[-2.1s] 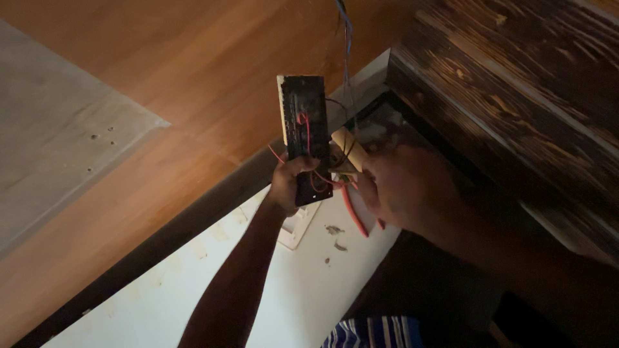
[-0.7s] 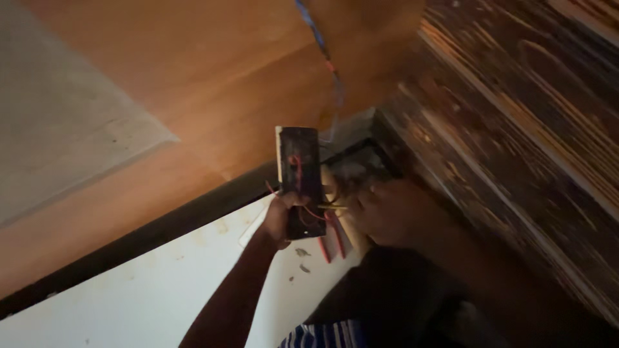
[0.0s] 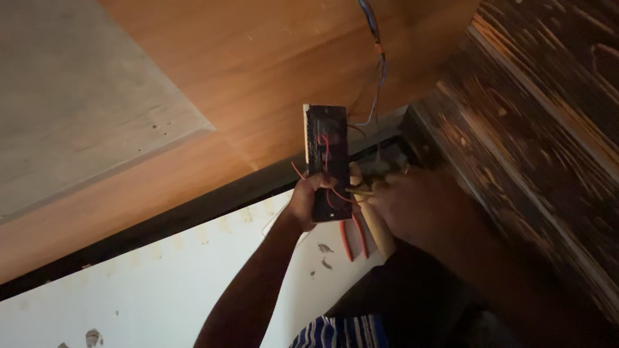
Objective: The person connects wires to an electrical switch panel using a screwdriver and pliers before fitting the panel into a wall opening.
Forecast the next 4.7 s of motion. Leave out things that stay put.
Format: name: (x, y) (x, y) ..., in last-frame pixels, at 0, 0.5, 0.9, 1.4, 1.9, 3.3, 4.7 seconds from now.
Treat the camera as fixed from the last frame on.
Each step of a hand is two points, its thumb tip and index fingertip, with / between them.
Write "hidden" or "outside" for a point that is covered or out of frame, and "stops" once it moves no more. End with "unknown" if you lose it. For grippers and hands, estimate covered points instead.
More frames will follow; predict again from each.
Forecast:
black switch panel with red wires: (328, 162) (329, 168) (329, 170) (330, 178) (330, 178) (328, 181) (306, 216)
yellow screwdriver: (368, 192) (365, 197) (371, 200) (373, 206) (371, 206) (354, 205) (374, 198)
left hand: (331, 179)/(345, 176) (333, 186)/(346, 179) (334, 190)/(345, 180) (333, 199)/(351, 187) (335, 200)/(351, 187) (330, 198)/(347, 190) (307, 218)/(320, 214)
right hand: (372, 206)/(382, 194) (374, 210)/(384, 208) (367, 209)/(383, 212) (371, 215)/(378, 211) (372, 213)/(384, 212) (373, 224)/(370, 210) (381, 207)/(383, 203)

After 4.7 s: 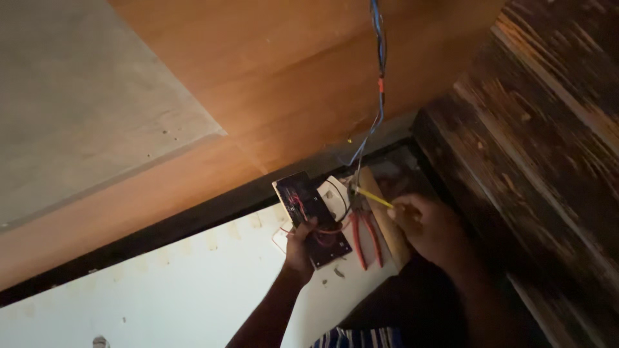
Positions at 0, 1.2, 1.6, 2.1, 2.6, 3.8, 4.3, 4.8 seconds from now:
black switch panel with red wires: (311, 219) (319, 216) (319, 216) (318, 214) (320, 212) (316, 207) stops
yellow screwdriver: (383, 202) (386, 205) (348, 212) (334, 242) (329, 237) (314, 230) (338, 195) (334, 198)
left hand: (313, 222)/(326, 217) (312, 238)/(316, 240) (321, 243)/(323, 244) (322, 247)/(330, 243) (326, 249)/(320, 225) (276, 207)/(280, 215) (300, 209)/(313, 210) (327, 202)/(330, 200)
right hand: (390, 212)/(392, 207) (372, 223)/(377, 226) (346, 228)/(353, 218) (334, 248)/(327, 236) (341, 244)/(330, 230) (324, 234)/(325, 229) (329, 207)/(336, 209) (325, 207)/(333, 204)

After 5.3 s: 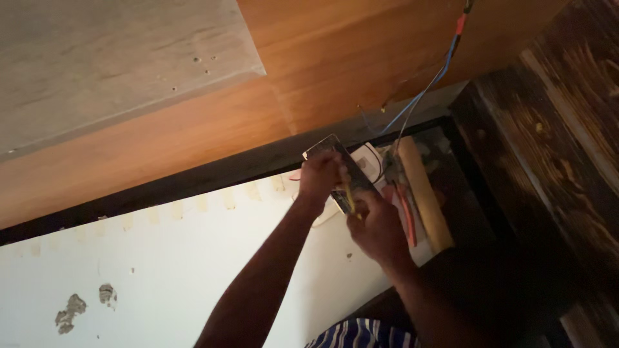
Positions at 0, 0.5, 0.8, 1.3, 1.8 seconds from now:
yellow screwdriver: (350, 198) (339, 225) (351, 234) stops
right hand: (348, 212)/(353, 198) (340, 234)/(347, 226) (387, 192)/(397, 202) (385, 196)/(393, 203) (397, 210)/(395, 236)

